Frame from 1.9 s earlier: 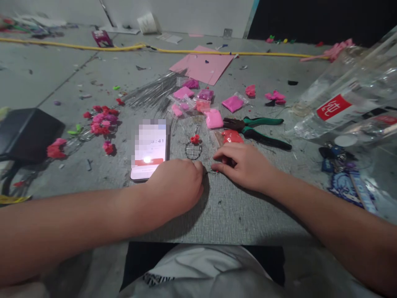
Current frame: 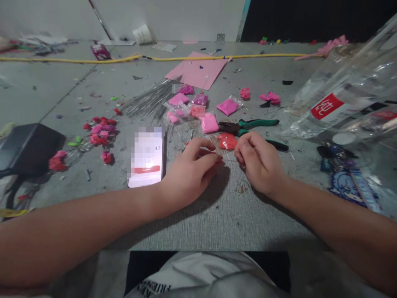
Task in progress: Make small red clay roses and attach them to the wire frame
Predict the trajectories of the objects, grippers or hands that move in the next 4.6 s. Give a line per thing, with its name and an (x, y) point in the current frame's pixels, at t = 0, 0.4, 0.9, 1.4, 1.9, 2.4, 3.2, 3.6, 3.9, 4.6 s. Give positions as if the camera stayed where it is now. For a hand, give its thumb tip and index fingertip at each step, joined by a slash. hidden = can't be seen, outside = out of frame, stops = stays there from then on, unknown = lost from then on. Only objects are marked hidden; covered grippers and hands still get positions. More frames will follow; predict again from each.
left hand: (215, 164)/(221, 161) (223, 171)/(225, 162) (234, 200)/(241, 195) (227, 186)/(223, 194) (220, 187)/(217, 196) (220, 191)/(213, 198) (221, 180)/(216, 189) (220, 171)/(217, 178) (218, 168)/(214, 175) (212, 170)/(217, 173)
right hand: (239, 142)/(240, 155) (228, 147)/(227, 147) (236, 147)/(229, 142) (222, 188)/(212, 188) (220, 195)/(210, 191) (218, 197)/(211, 191) (225, 180)/(223, 182) (217, 160)/(214, 162) (220, 161)/(220, 163) (225, 167)/(229, 171)

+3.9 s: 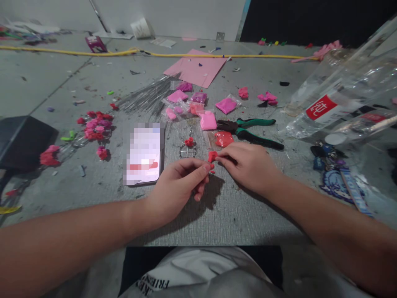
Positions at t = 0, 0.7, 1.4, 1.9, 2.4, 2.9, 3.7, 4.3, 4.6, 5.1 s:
small red clay rose: (212, 172) (212, 172) hidden hidden hidden hidden (220, 159) (222, 167) stops
left hand: (216, 165)/(212, 172) (210, 167)/(215, 170) (215, 174)/(213, 184) (217, 187)/(213, 194) (212, 179)/(216, 179) (211, 173)/(216, 176) (217, 163)/(217, 159) (222, 171)/(219, 165) (221, 171)/(220, 166) (218, 172)/(222, 163)
right hand: (218, 159)/(218, 161) (223, 164)/(227, 168) (219, 180)/(211, 178) (214, 185)/(211, 183) (230, 160)/(223, 169) (251, 149)/(233, 171) (229, 155)/(240, 186) (220, 163)/(229, 189) (219, 164)/(229, 189) (219, 165)/(233, 186)

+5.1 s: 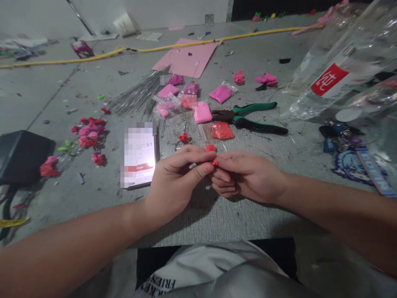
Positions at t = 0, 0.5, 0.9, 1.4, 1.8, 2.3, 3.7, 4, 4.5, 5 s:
red clay lump: (211, 149) (211, 149) (211, 149) (211, 149) (211, 149) (211, 149) (203, 157) (209, 161) (216, 149) (216, 149)
small red clay rose: (215, 163) (212, 160) (212, 157) (212, 158) (217, 173) hidden hidden hidden hidden hidden
left hand: (213, 166)/(216, 156) (211, 164)/(216, 158) (210, 159)/(216, 158) (212, 161)/(217, 155) (214, 174)/(224, 173) (212, 181)/(221, 177) (213, 162)/(209, 159) (212, 164)/(216, 160) (208, 153)/(215, 148) (222, 170)/(216, 172)
right hand: (213, 159)/(231, 180) (210, 155)/(226, 178) (211, 152)/(220, 184) (210, 152)/(218, 185) (243, 113)/(239, 147) (218, 145)/(221, 151) (216, 159)/(217, 165) (228, 128)/(229, 141) (218, 142)/(224, 149) (213, 179)/(208, 173)

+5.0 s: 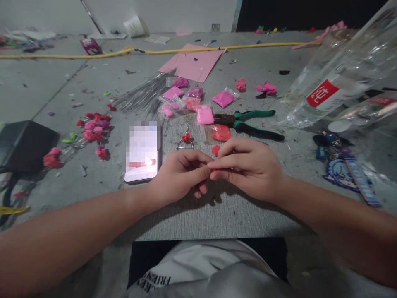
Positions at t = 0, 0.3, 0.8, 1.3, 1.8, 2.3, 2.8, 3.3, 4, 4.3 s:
small red clay rose: hidden hidden hidden hidden (214, 177) (213, 170) (212, 161) (209, 170) (209, 171) (210, 173)
left hand: (222, 169)/(215, 171) (220, 169)/(214, 173) (222, 171)/(214, 174) (218, 181)/(211, 181) (214, 169)/(211, 171) (212, 185)/(218, 179) (215, 168)/(213, 162) (216, 178)/(208, 171) (217, 182)/(207, 174) (217, 183)/(207, 174)
right hand: (212, 177)/(209, 171) (214, 174)/(207, 167) (218, 173)/(213, 174) (211, 180)/(214, 173) (219, 150)/(223, 159) (224, 138)/(229, 154) (241, 143)/(232, 158) (217, 174)/(220, 187) (213, 175)/(216, 187) (213, 175)/(217, 187)

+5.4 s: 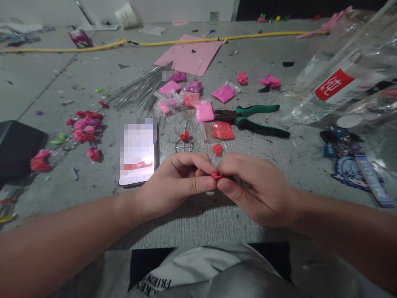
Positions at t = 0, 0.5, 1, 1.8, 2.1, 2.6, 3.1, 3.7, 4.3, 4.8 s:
red clay lump: (217, 150) (217, 150) (217, 150) (217, 150) (216, 146) (208, 158) (213, 162) (212, 156) (212, 150) (210, 149)
small red clay rose: (216, 176) (217, 180) (218, 179) (220, 190) stops
red clay petal: hidden hidden hidden hidden hidden hidden hidden (224, 139) (228, 138) (212, 166)
left hand: (217, 185)/(215, 176) (218, 185)/(222, 179) (220, 188)/(228, 182) (217, 191)/(224, 186) (208, 166)/(214, 160) (210, 164)/(210, 158) (214, 168)/(213, 163) (212, 161)/(216, 152) (213, 150)/(213, 150) (219, 170)/(212, 176)
right hand: (216, 186)/(218, 189) (216, 190)/(221, 190) (213, 191)/(226, 190) (219, 148)/(224, 152) (218, 150)/(219, 151) (216, 160)/(215, 161) (239, 127)/(245, 146) (224, 136)/(220, 141) (230, 141)/(223, 135) (216, 173)/(209, 172)

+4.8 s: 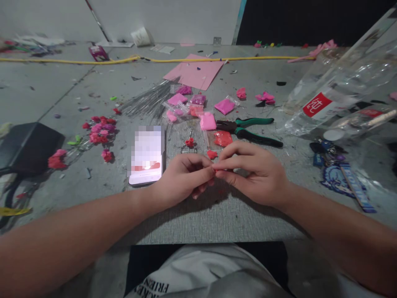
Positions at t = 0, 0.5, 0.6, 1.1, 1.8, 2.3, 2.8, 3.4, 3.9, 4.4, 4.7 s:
small red clay rose: (221, 191) (221, 191) (221, 191) (221, 191) (225, 184) (218, 168) stops
red clay petal: (215, 168) (216, 180) (215, 182) (228, 161) (254, 128) (233, 177) (232, 177) (226, 170) (222, 168) stops
left hand: (221, 172)/(215, 177) (218, 186)/(214, 188) (216, 185)/(213, 188) (216, 177)/(215, 182) (225, 188)/(225, 186) (219, 173)/(216, 168) (219, 178)/(216, 171) (216, 172)/(214, 165) (217, 174)/(217, 165) (217, 176)/(217, 167) (218, 176)/(216, 169)
right hand: (218, 174)/(212, 172) (219, 183)/(215, 184) (218, 185)/(215, 185) (224, 164)/(224, 161) (252, 127)/(238, 152) (230, 183)/(225, 190) (229, 181)/(223, 187) (226, 172)/(229, 183) (219, 172)/(222, 183) (219, 173)/(217, 181) (218, 174)/(218, 182)

